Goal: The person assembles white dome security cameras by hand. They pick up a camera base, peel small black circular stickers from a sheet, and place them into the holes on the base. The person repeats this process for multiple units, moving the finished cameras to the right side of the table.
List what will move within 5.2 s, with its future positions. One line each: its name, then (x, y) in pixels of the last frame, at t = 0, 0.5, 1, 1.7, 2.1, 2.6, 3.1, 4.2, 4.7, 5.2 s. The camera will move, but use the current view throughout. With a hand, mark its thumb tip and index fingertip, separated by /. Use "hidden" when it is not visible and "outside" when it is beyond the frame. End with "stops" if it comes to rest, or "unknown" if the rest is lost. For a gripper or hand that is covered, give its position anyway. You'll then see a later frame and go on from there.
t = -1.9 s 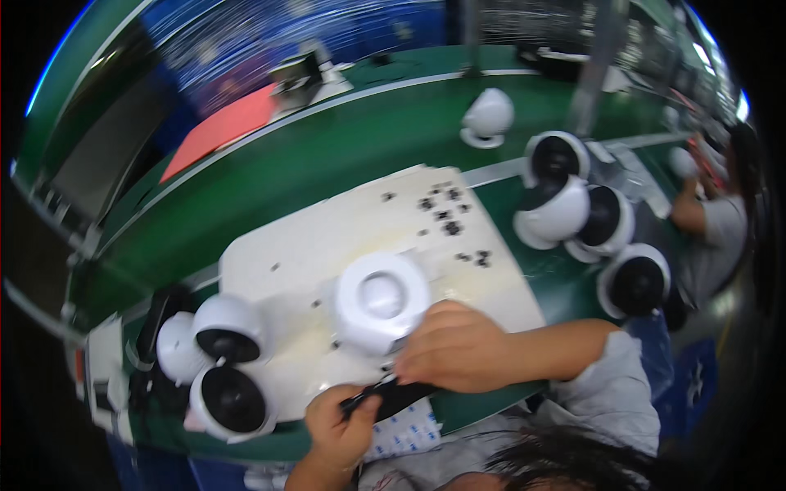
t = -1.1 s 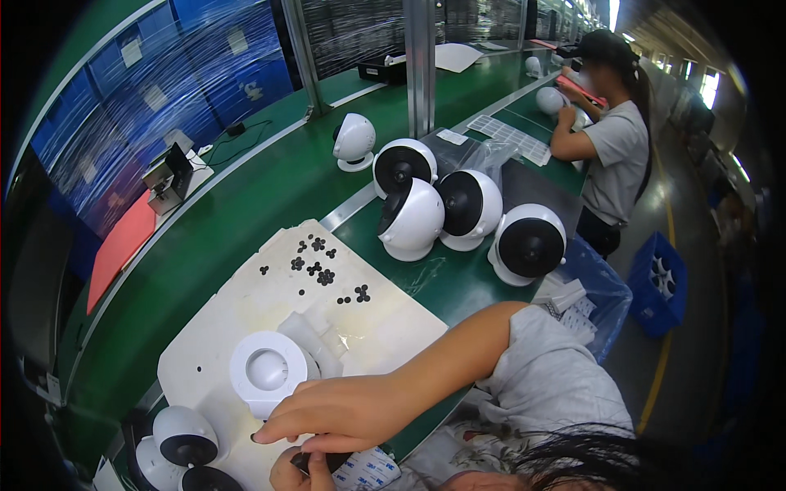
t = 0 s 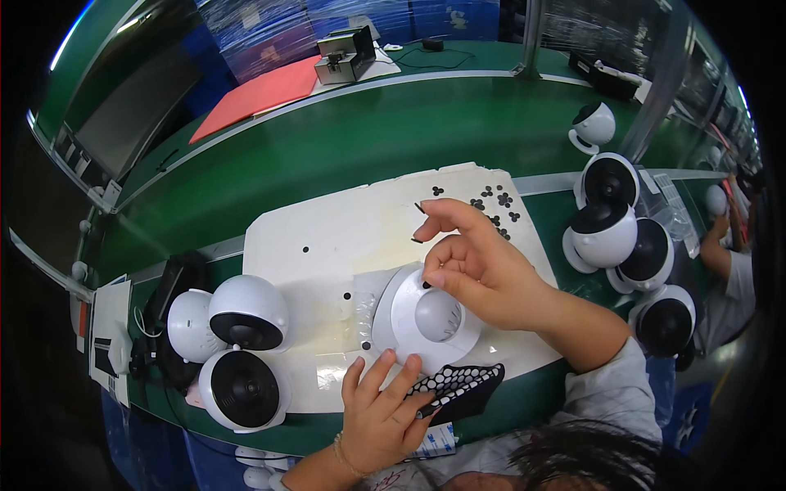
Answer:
white dome camera: (426, 317) (422, 318) (425, 320) (420, 320) (408, 324) (408, 323) (430, 315) (427, 316) (431, 313) (426, 319)
sheet of black round stickers: (457, 389) (458, 390) (457, 388) (457, 387) (452, 393) (453, 391) (459, 386) (450, 387) (436, 394) (456, 383)
black round sticker: (416, 239) (413, 259) (434, 260) (445, 273) (403, 332) (403, 332) (405, 325) stops
black round sticker: (419, 207) (420, 233) (437, 216) (415, 252) (402, 272) (406, 281) (465, 343) (456, 350) stops
right hand: (441, 281)/(424, 206) (443, 288)/(418, 231) (445, 287)/(430, 222) (444, 308)/(422, 267) (422, 332)/(401, 275) (425, 332)/(403, 284) (474, 349)/(470, 340) (471, 359)/(464, 343) (446, 409)/(441, 400) (484, 309)/(481, 304)

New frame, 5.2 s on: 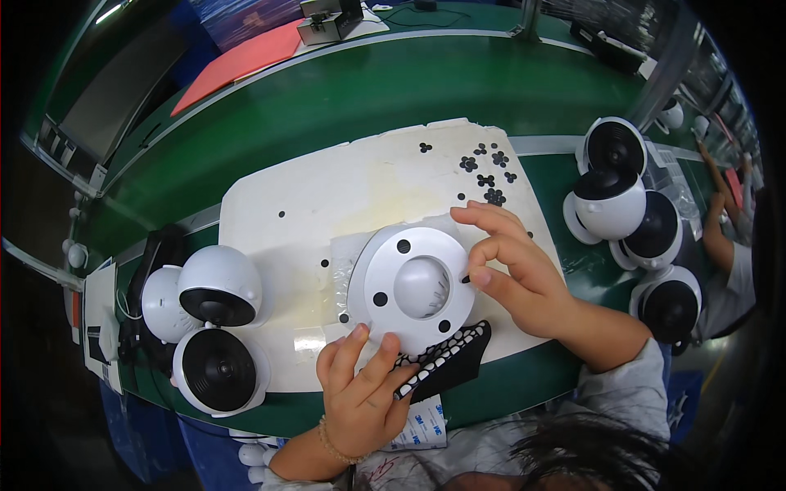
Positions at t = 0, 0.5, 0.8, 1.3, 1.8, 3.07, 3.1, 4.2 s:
white dome camera: (411, 288) (406, 290) (406, 290) (405, 290) (404, 290) (486, 78) stops
sheet of black round stickers: (445, 362) (444, 362) (443, 362) (442, 361) (441, 361) (450, 384) (452, 384) (408, 371)
right hand: (476, 280)/(473, 274) (475, 282)/(475, 272) (470, 280)/(472, 273) (472, 276)/(470, 273) (471, 281)/(472, 275) (492, 216)/(496, 189) (509, 233)/(517, 200) (465, 340)/(470, 275)

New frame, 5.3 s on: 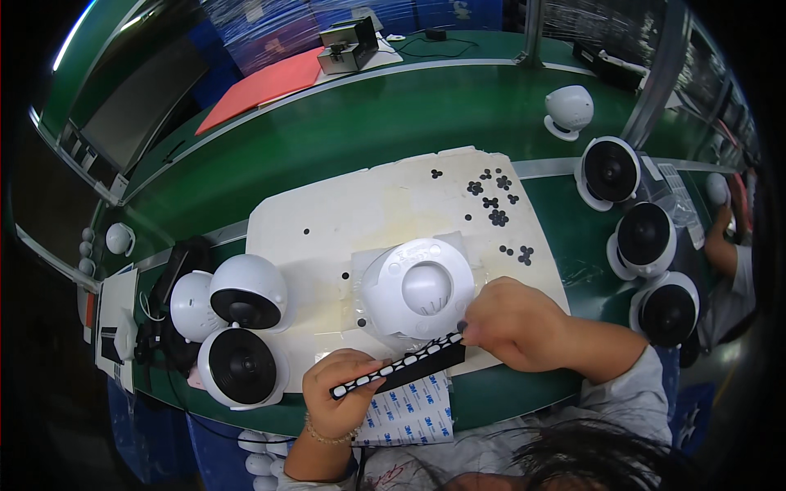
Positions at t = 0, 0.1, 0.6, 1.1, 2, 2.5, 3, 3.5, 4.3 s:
sheet of black round stickers: (408, 367) (406, 366) (406, 367) (407, 364) (433, 364) stops
left hand: (379, 376)/(375, 363) (378, 373)/(371, 361) (386, 368)/(373, 352) (387, 378)/(377, 369) (406, 376)/(401, 361) (394, 391)/(406, 368) (395, 387)/(406, 364) (395, 388)/(411, 363) (407, 378)/(409, 360)
right hand: (472, 346)/(456, 335) (475, 353)/(460, 354) (460, 350)/(467, 302) (468, 345)/(475, 300) (480, 271)/(483, 185) (455, 260)/(450, 169) (457, 263)/(443, 210) (417, 287)/(398, 220) (441, 338)/(446, 331)

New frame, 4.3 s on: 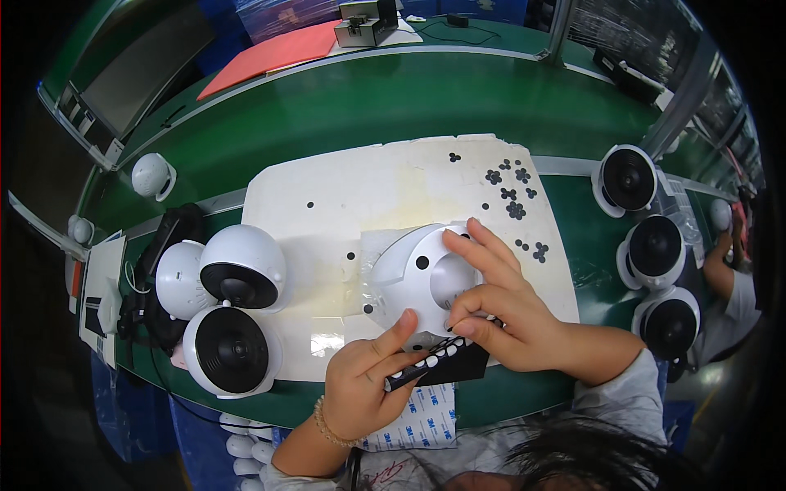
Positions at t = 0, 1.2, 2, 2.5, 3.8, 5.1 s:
white dome camera: (430, 280) (432, 284) (425, 280) (419, 280) (417, 289) (563, 107)
sheet of black round stickers: (442, 361) (430, 364) (430, 361) (425, 362) (439, 357) (401, 365)
left hand: (413, 373)/(419, 353) (411, 372)/(409, 354) (414, 367)/(406, 353) (410, 364)/(402, 353) (408, 369)/(400, 357) (376, 385)/(377, 372)
right hand: (458, 333)/(463, 325) (454, 363)/(440, 324) (451, 357)/(440, 324) (463, 349)/(467, 337) (491, 316)/(493, 301) (286, 174)/(291, 155)

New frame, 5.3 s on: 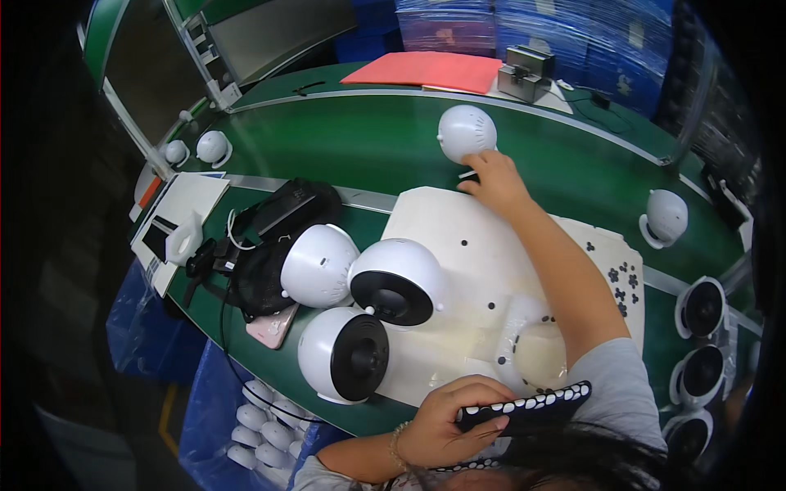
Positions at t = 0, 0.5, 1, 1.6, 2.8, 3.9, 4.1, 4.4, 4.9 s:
white dome camera: (468, 136) (589, 348) (574, 353) (574, 353) (574, 353) (570, 358) (569, 358) (570, 357) (559, 357)
sheet of black round stickers: (526, 410) (555, 425) (527, 433) (528, 429) (539, 419) (549, 423) stops
left hand: (502, 423)/(508, 405) (518, 441)/(533, 422) (520, 433)/(530, 416) (518, 435)/(507, 425) (513, 425)/(502, 422) unknown
right hand: (463, 185)/(469, 169) (614, 305)/(603, 307) (550, 440)/(557, 426) (541, 441)/(553, 418) (564, 462)/(562, 466) (608, 335)/(631, 282) (606, 335)/(628, 283) (605, 339)/(620, 299) (585, 349)/(594, 314)

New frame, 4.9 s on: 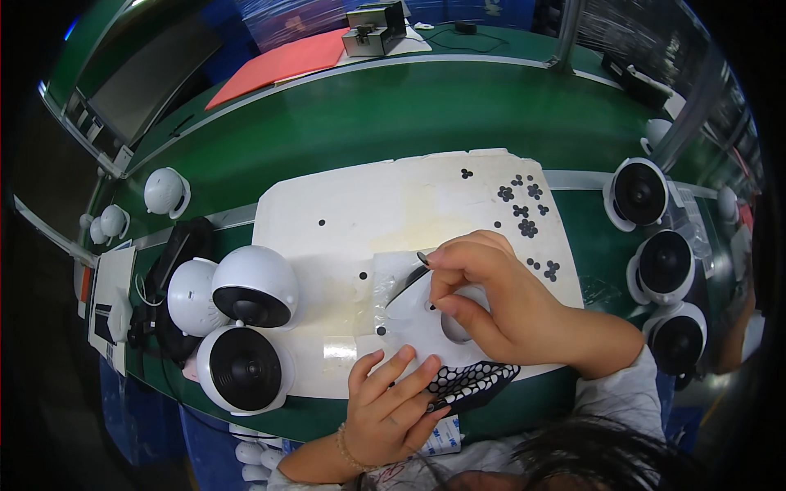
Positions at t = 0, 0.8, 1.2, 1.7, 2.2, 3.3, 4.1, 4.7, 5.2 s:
white dome camera: (436, 317) (445, 309) (442, 311) (447, 310) (447, 314) (452, 309) (490, 167) (541, 116) (541, 116)
white dome camera: (166, 193) (166, 193) (166, 193) (166, 193) (166, 193) (166, 193) (166, 193) (166, 193) (330, 138)
sheet of black round stickers: (472, 384) (467, 382) (460, 382) (457, 381) (460, 377) (469, 379) (475, 389) (432, 400) (452, 402)
left hand: (440, 408)/(426, 400) (441, 402)/(427, 397) (440, 401)/(423, 395) (443, 398)/(426, 396) (438, 395)/(423, 394) (438, 398)/(420, 398) (450, 418)/(428, 413) (444, 443)/(466, 416) (432, 435)/(466, 410)
right hand: (454, 303)/(429, 263) (478, 352)/(478, 339) (476, 354)/(477, 349) (495, 364)/(494, 352) (466, 411)/(460, 417) (505, 324)/(506, 317) (525, 188)/(516, 182) (339, 191)/(340, 180) (406, 128)/(410, 109)

